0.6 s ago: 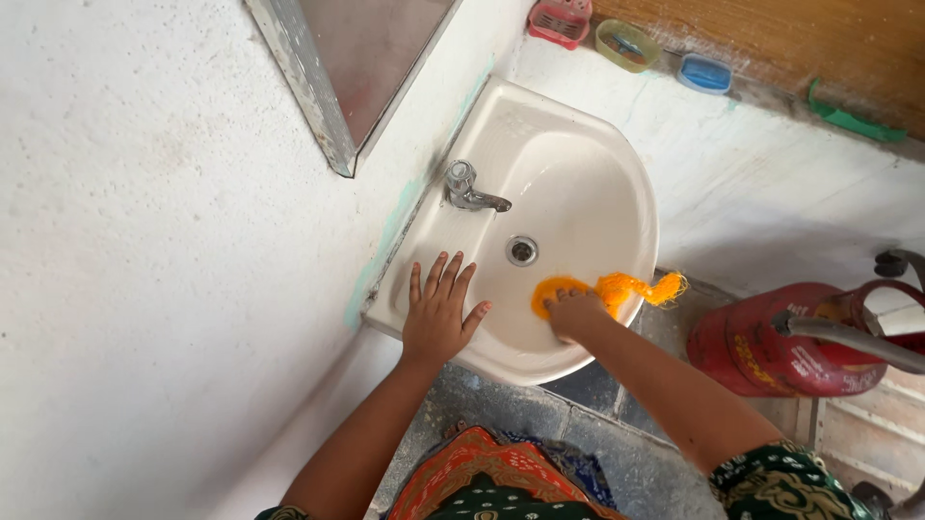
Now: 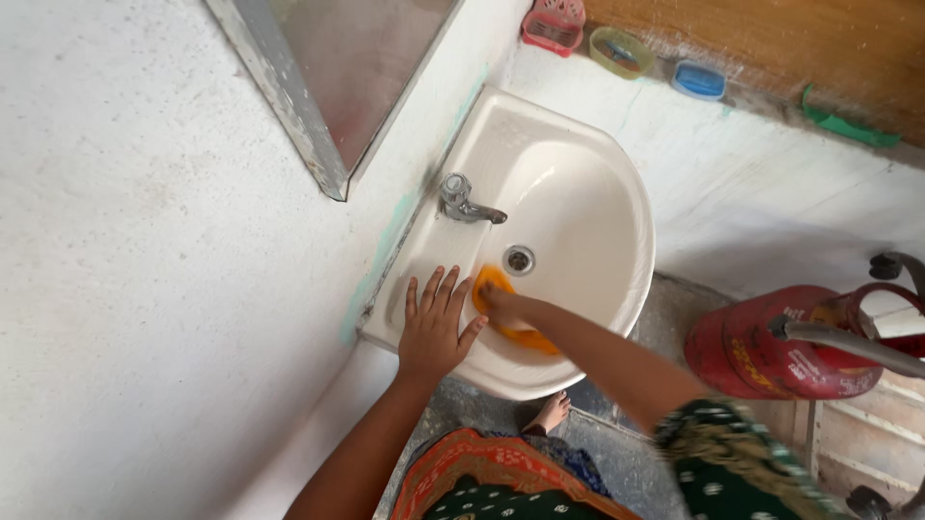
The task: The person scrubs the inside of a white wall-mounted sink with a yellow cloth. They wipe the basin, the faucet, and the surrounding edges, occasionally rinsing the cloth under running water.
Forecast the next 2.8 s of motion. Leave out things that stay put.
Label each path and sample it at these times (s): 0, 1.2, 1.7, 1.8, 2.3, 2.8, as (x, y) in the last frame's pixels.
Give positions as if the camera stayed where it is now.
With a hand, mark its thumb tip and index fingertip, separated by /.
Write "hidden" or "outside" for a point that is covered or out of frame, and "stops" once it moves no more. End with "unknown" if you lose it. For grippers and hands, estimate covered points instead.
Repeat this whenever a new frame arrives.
yellow-orange scrubbing cloth: (497, 296) (624, 279) (595, 149) (566, 134) (515, 179) (494, 152)
left hand: (484, 318)/(466, 280) (495, 184)/(485, 158) (489, 159)/(483, 150) (488, 162)/(481, 156) (493, 162)/(488, 147) (490, 164)/(489, 145)
right hand: (481, 315)/(481, 283) (602, 310)/(619, 278) (586, 173)/(585, 143) (556, 157)/(552, 126) (520, 202)/(496, 181) (483, 188)/(476, 157)

